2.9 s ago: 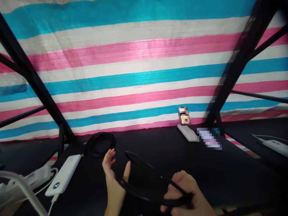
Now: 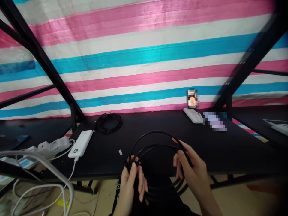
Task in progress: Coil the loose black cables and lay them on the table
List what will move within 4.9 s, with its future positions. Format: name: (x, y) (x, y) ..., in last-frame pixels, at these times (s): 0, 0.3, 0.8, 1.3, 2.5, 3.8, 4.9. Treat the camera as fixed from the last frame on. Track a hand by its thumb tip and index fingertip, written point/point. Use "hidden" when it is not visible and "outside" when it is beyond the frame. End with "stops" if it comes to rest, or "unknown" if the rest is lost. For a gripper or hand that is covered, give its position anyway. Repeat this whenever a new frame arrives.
black cable with silver plugs: (157, 165) (155, 167) (158, 169) (161, 177) (141, 166) (148, 118) (147, 118)
left hand: (135, 162)/(140, 157) (129, 161)/(136, 160) (138, 164)/(145, 177) (135, 161)/(149, 171) (109, 154)/(115, 160) (137, 121)/(139, 129) (129, 121)/(130, 123)
right hand: (177, 150)/(175, 138) (172, 154)/(171, 145) (163, 158)/(167, 149) (173, 156)/(173, 161) (171, 165)/(165, 165) (155, 119)/(157, 118) unknown

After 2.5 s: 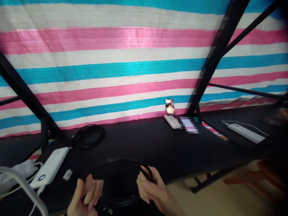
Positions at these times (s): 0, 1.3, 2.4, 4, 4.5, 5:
black cable with silver plugs: (119, 183) (132, 127) stops
left hand: (82, 175)/(90, 181) (120, 131)/(123, 139) (112, 132)/(113, 133) (104, 136)/(101, 133) stops
right hand: (144, 177)/(141, 177) (138, 127)/(141, 126) unknown

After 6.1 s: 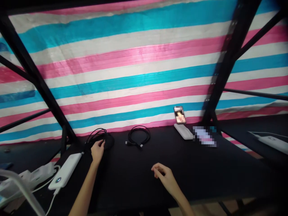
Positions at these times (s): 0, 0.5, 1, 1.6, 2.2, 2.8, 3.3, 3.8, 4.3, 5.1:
black cable with silver plugs: (97, 139) (99, 144) (97, 141) (100, 144) (98, 144) (94, 140) (86, 133) (144, 180) (142, 178) (141, 178)
left hand: (104, 141)/(104, 140) (110, 147)/(108, 146) (101, 140)/(100, 139) (108, 147)/(107, 146) (108, 145)/(105, 145) (97, 141)/(97, 141) (78, 140)/(79, 136) (147, 201)/(153, 199) (126, 167)/(126, 163) (128, 167)/(128, 163)
right hand: (153, 168)/(152, 172) (154, 168)/(152, 172) (154, 170)/(152, 171) (154, 168)/(152, 171) (153, 168)/(152, 171) (154, 168)/(152, 171) (154, 168)/(152, 171) (161, 162)/(151, 161) (156, 165)/(152, 157) (154, 167)/(151, 159)

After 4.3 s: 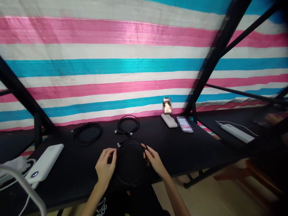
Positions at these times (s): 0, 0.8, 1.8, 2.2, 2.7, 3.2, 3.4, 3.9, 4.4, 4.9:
black cable with silver plugs: (133, 163) (131, 163) (131, 164) (131, 163) (131, 164) (129, 163) (129, 164) (124, 163) (123, 162) (119, 168)
left hand: (116, 154)/(116, 150) (118, 154)/(118, 150) (117, 154)/(118, 151) (117, 154)/(118, 151) (117, 154)/(118, 150) (116, 154)/(117, 150) (117, 154)/(118, 151) (113, 152)/(112, 145) (115, 150)/(121, 151) (96, 151)/(103, 157)
right hand: (145, 150)/(141, 144) (143, 152)/(141, 145) (142, 152)/(139, 147) (142, 152)/(139, 147) (141, 151)/(139, 147) (140, 152)/(139, 147) (139, 152)/(138, 149) (133, 147)/(132, 148) (132, 141)/(126, 144) (143, 142)/(143, 142)

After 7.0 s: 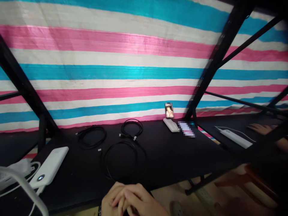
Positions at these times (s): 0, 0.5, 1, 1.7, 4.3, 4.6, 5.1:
black cable with silver plugs: (122, 160) (122, 160) (122, 160) (122, 162) (129, 152) (128, 149) (131, 156)
left hand: (134, 194)/(132, 202) (134, 196)/(135, 198) (123, 197)/(125, 198) (108, 164)/(106, 165) (83, 142)/(76, 134) (106, 140)/(104, 134) (122, 144)/(122, 140)
right hand: (123, 189)/(112, 207) (123, 202)/(116, 207) (116, 201)/(110, 204) (138, 155)/(136, 151) (178, 140)/(177, 142) (154, 139)/(151, 142) (141, 144)/(141, 145)

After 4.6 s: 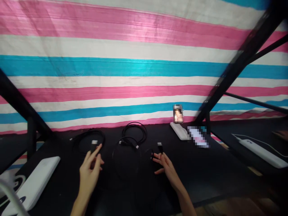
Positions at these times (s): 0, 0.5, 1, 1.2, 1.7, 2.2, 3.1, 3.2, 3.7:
black cable with silver plugs: (128, 168) (132, 176) (134, 179) (135, 181) (135, 181) (135, 181) (135, 176) stops
left hand: (102, 155)/(100, 145) (121, 159)/(122, 151) (116, 155)/(123, 155) (118, 157)/(123, 155) (119, 159)/(121, 159) (121, 160)/(122, 165) (119, 160)/(125, 163) (118, 160)/(124, 161) (119, 159)/(121, 159)
right hand: (161, 153)/(156, 154) (145, 159)/(144, 159) (149, 159)/(148, 160) (149, 159)/(150, 159) (148, 160)/(147, 157) (148, 159)/(147, 157) (149, 160)/(148, 154) stops

